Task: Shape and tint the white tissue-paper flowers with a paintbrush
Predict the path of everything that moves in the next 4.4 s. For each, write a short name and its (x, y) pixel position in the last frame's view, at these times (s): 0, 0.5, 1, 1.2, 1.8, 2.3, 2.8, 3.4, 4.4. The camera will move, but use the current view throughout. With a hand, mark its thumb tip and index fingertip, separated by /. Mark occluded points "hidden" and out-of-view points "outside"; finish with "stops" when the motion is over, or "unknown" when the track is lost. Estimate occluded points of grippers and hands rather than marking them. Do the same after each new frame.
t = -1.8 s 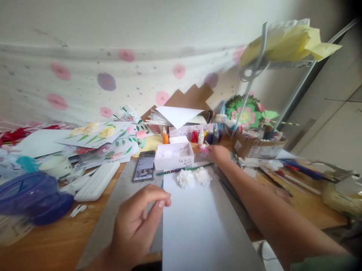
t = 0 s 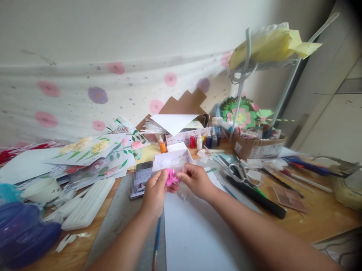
pink clay in clear plastic wrap: (172, 178) (169, 173) (175, 180) (169, 174) (174, 174) (177, 187) (172, 176) (165, 174) (174, 178)
left hand: (170, 170)/(174, 176) (165, 169)/(169, 177) (173, 175)/(175, 187) (164, 169)/(168, 179) (170, 173)/(168, 173) (176, 177)/(177, 185) (172, 178)/(171, 187) (177, 186)/(172, 193) (174, 175)/(177, 181)
right hand: (176, 173)/(185, 180) (179, 174)/(184, 180) (178, 181)/(184, 185) (180, 173)/(188, 180) (181, 174)/(187, 178) (177, 184)/(182, 188) (182, 183)/(175, 184) (176, 186)/(173, 191) (176, 177)/(171, 175)

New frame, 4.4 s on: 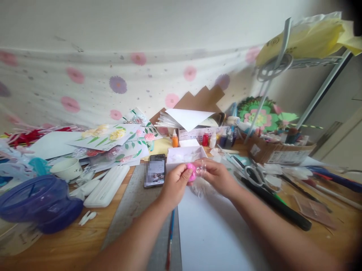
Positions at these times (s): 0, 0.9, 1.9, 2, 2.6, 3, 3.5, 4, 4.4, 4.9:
pink clay in clear plastic wrap: (193, 172) (191, 179) (184, 178) (185, 174) (186, 176) (186, 177) (193, 166) (194, 170) stops
left hand: (194, 168)/(194, 175) (192, 167)/(187, 177) (181, 161)/(178, 173) (181, 161)/(182, 172) (182, 162)/(180, 175) (182, 162)/(177, 176) (186, 162)/(186, 171) (194, 173)/(190, 183) (194, 175)/(191, 185) (194, 168)/(195, 174)
right hand: (196, 171)/(189, 168) (192, 179)/(188, 176) (194, 181)/(187, 177) (195, 178)/(188, 172) (188, 183)/(181, 177) (186, 181)/(181, 181) (198, 167)/(195, 166) (197, 170)/(191, 171) (196, 170)/(195, 172) (195, 173)/(191, 168)

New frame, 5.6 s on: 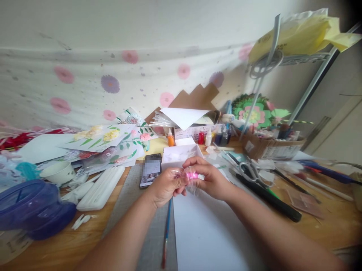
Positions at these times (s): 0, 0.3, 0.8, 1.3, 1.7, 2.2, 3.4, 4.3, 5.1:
pink clay in clear plastic wrap: (191, 176) (224, 143) (212, 148) (218, 149) (222, 150) stops
small piece of pink clay: hidden (171, 162) (175, 163) (181, 170) hidden hidden hidden (211, 202) hidden
left hand: (190, 177)/(188, 183) (180, 165)/(177, 171) (181, 163)/(179, 166) (189, 166)/(189, 168) (181, 161)/(188, 162) (161, 165)/(185, 153) (156, 162)/(179, 150) (181, 163)/(184, 164) (186, 168)/(189, 169)
right hand: (188, 183)/(183, 179) (216, 147)/(213, 146) (218, 143)/(210, 150) (195, 161)/(197, 164) (226, 140)/(222, 136) (153, 192)/(155, 150) (149, 228)/(151, 172) (212, 208)/(205, 198) (211, 238)/(201, 206)

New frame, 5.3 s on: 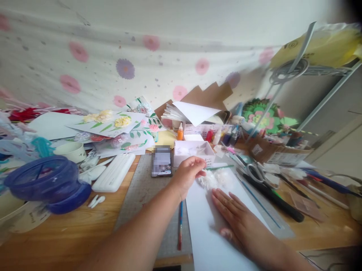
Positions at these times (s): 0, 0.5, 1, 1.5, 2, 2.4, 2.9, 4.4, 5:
left hand: (206, 162)/(207, 165) (204, 160)/(205, 164) (153, 164)/(156, 161) (151, 173)/(155, 167) (151, 173)/(154, 167) (151, 173)/(155, 167) (150, 172)/(153, 168) (167, 179)/(170, 170) (154, 171)/(156, 162)
right hand: (220, 231)/(211, 199) (219, 235)/(211, 199) (220, 234)/(216, 197) (219, 239)/(213, 199) (219, 236)/(214, 197) (219, 235)/(216, 197) (219, 234)/(215, 196) (219, 236)/(214, 197) (221, 237)/(214, 198)

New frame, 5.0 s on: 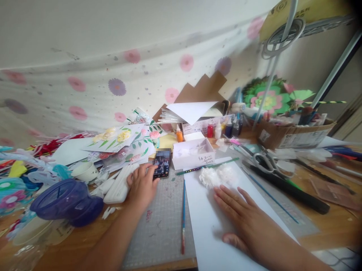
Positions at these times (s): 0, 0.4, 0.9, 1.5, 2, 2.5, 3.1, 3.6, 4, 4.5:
left hand: (157, 178)/(157, 168) (154, 179)/(155, 177) (150, 180)/(156, 178) (160, 159)/(157, 153) (165, 152)/(163, 150) stops

